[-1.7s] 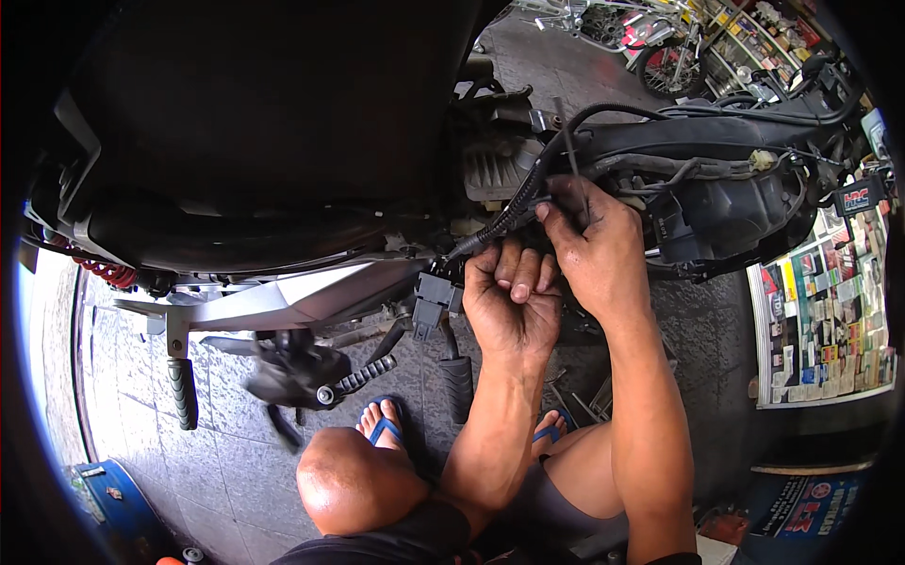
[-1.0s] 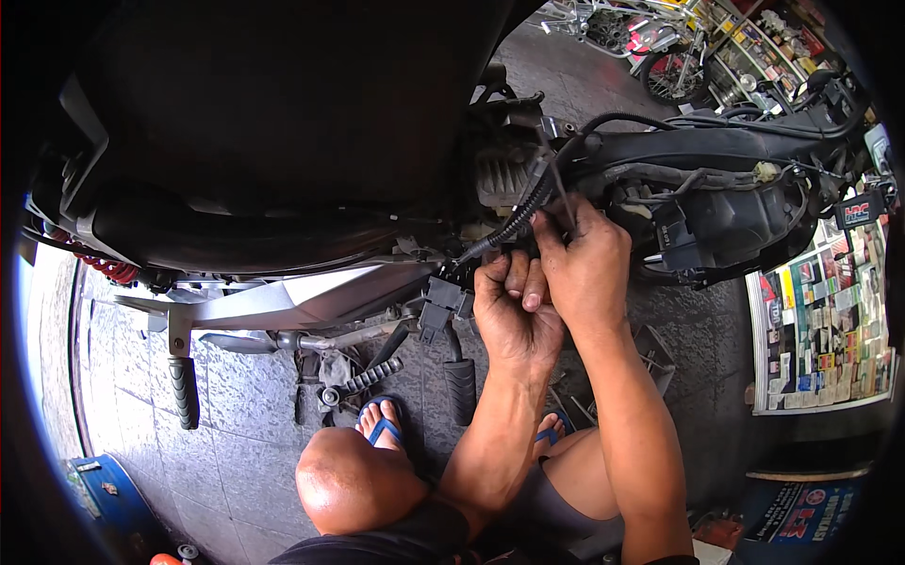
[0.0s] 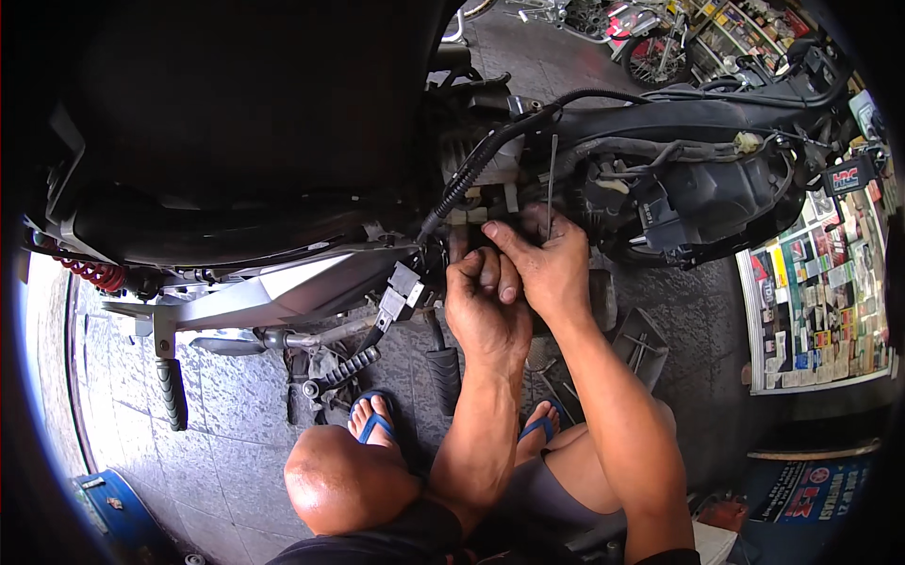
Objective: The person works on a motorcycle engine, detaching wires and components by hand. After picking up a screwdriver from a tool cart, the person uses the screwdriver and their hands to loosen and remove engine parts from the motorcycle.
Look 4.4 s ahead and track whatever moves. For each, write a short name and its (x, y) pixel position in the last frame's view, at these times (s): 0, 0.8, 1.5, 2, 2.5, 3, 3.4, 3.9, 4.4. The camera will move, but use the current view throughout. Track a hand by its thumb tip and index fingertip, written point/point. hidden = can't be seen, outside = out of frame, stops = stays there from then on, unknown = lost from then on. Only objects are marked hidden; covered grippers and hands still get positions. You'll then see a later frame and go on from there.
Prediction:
metal T-handle socket wrench: (550, 205) (576, 388) hidden hidden hidden hidden hidden (584, 406) (584, 406)
black corrugated cable with relay connector: (467, 177) (467, 177) (532, 192) (547, 50) (502, 18) (489, 6) (491, 21) (498, 19) (498, 19)
yellow-handled screwdriver: hidden hidden hidden (563, 127) (580, 137) (591, 150) (597, 159) (702, 208) (618, 417)
left hand: (472, 253)/(471, 226) (529, 293)/(534, 277) (592, 473)/(615, 456) (608, 443)/(621, 423) (615, 429)/(633, 410) (630, 434)/(638, 415) (600, 362)/(602, 349) (535, 238)/(531, 210) (541, 301)/(550, 288)
right hand: (493, 225)/(507, 233) (594, 418)/(605, 405) (504, 213)/(503, 224) (547, 5)/(531, 30) (464, 43)/(492, 66) (477, 86)/(498, 64) (478, 94)/(498, 66) (680, 237)/(667, 188) (612, 413)/(612, 407)

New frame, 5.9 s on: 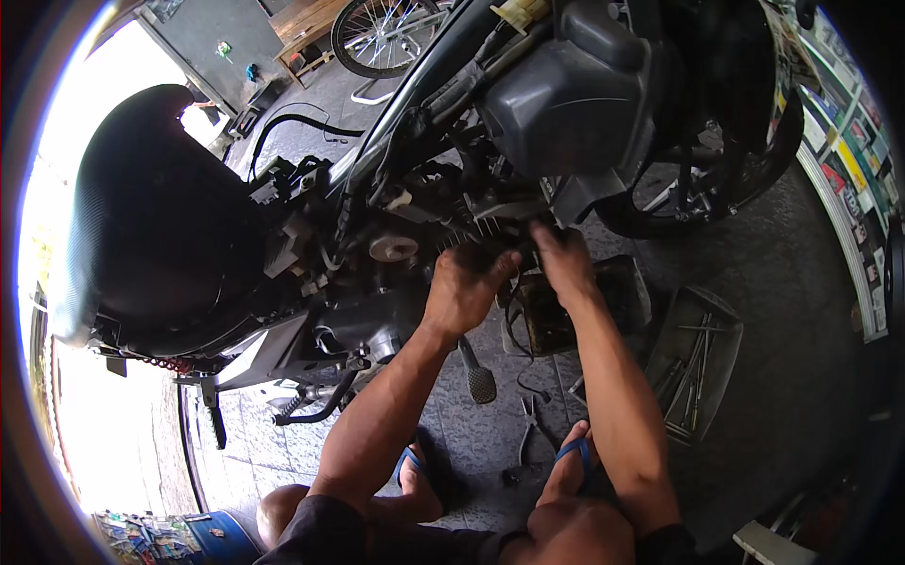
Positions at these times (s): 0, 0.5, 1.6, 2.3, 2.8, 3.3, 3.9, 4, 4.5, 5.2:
small dark cylindrical engine part: (529, 237) (545, 284) (516, 296) (525, 316) (510, 314) (527, 305) (519, 322) (530, 320) (503, 299) (500, 300)
left hand: (517, 252)/(508, 259) (510, 271)/(517, 269) (495, 260)/(501, 287) (500, 256)/(505, 274) (497, 249)/(496, 261) (501, 245)/(499, 259) (501, 246)/(500, 259) (502, 244)/(504, 255) (496, 243)/(496, 265) (484, 243)/(486, 260)
right hand: (537, 221)/(540, 236) (535, 295)/(545, 289) (508, 307)/(518, 295) (526, 285)/(518, 295) (511, 296)/(520, 296) (513, 298)/(524, 280) (502, 320)/(522, 279) (509, 314)/(528, 278) (513, 289)/(508, 298) (483, 308)/(490, 291)

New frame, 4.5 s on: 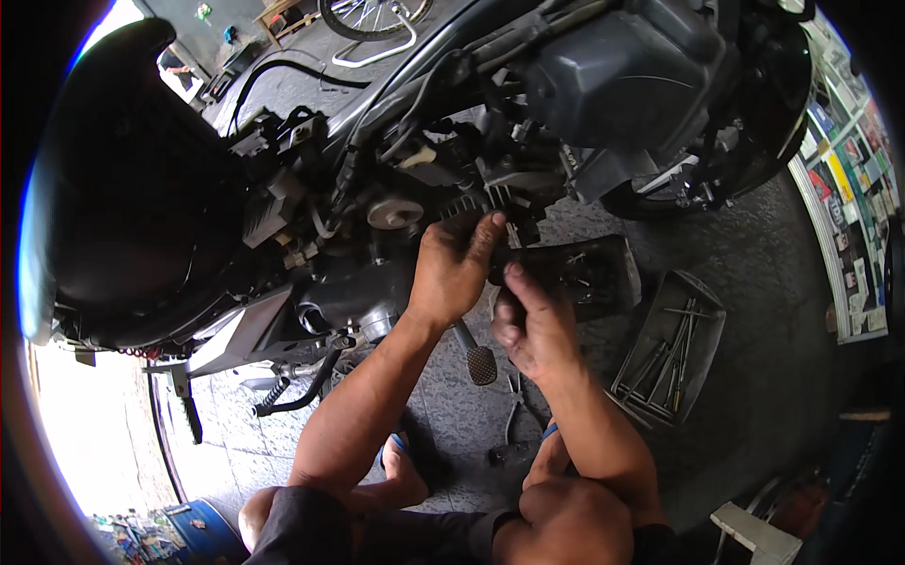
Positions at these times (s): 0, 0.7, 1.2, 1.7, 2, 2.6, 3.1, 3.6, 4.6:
long-nose pliers: (516, 405) (516, 405) (516, 405) (518, 391) (614, 401) (683, 403) (673, 399) hidden hidden
small dark cylindrical engine part: (503, 275) (497, 276) (592, 402) hidden hidden hidden hidden hidden hidden
dirty gray rag: (350, 389) (350, 389) (350, 389) (350, 389) (346, 389) (470, 448) (503, 507) (518, 445) (496, 388)
left hand: (497, 215)/(494, 238) (485, 215)/(482, 232) (497, 311)/(490, 290) (376, 431)/(364, 415) (358, 393)/(326, 369) (452, 436)/(445, 409) (472, 466)/(464, 427) (525, 453)/(540, 433) (490, 431)/(473, 423)
right hand: (516, 265)/(508, 274) (481, 284)/(486, 266) (579, 391)/(580, 388) (522, 407)/(534, 399) (613, 396)/(619, 394) (674, 402)/(678, 410) (669, 396)/(677, 401) (592, 260)/(579, 258) (530, 221)/(524, 216)

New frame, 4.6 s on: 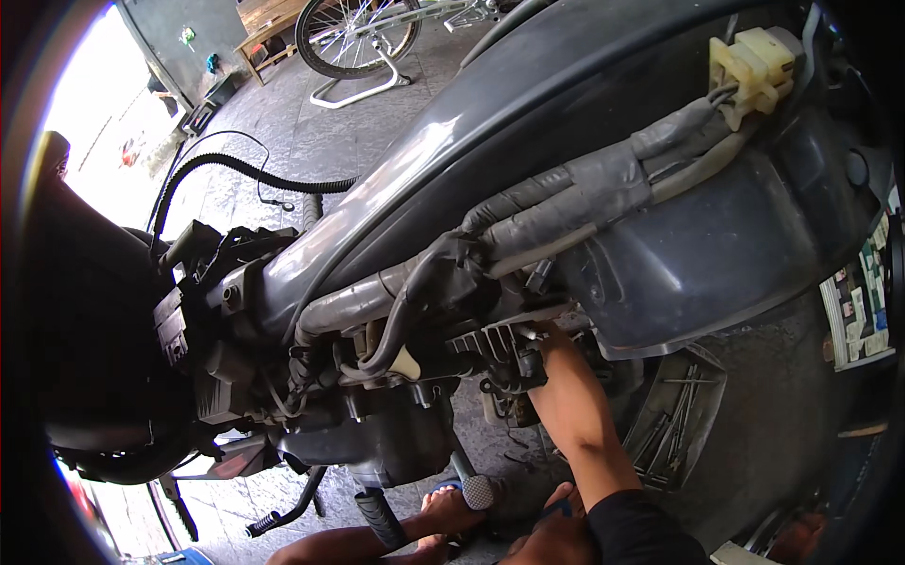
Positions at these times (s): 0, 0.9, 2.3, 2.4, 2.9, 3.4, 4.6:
dirty gray rag: (498, 497) (500, 485) (497, 475) (496, 475) (608, 500) (637, 521) (640, 533)
left hand: (489, 512)/(471, 501) (491, 506)/(478, 496) (492, 501)/(481, 491) (495, 496)/(487, 482) (564, 507)/(556, 490) (561, 503)/(550, 493) (542, 513)/(521, 508)
right hand: (534, 319)/(527, 309) (519, 340)/(514, 330) (511, 328)/(500, 328) (531, 387)/(520, 390) (595, 504)/(603, 479) (623, 531)/(645, 512) (622, 499)/(616, 508)

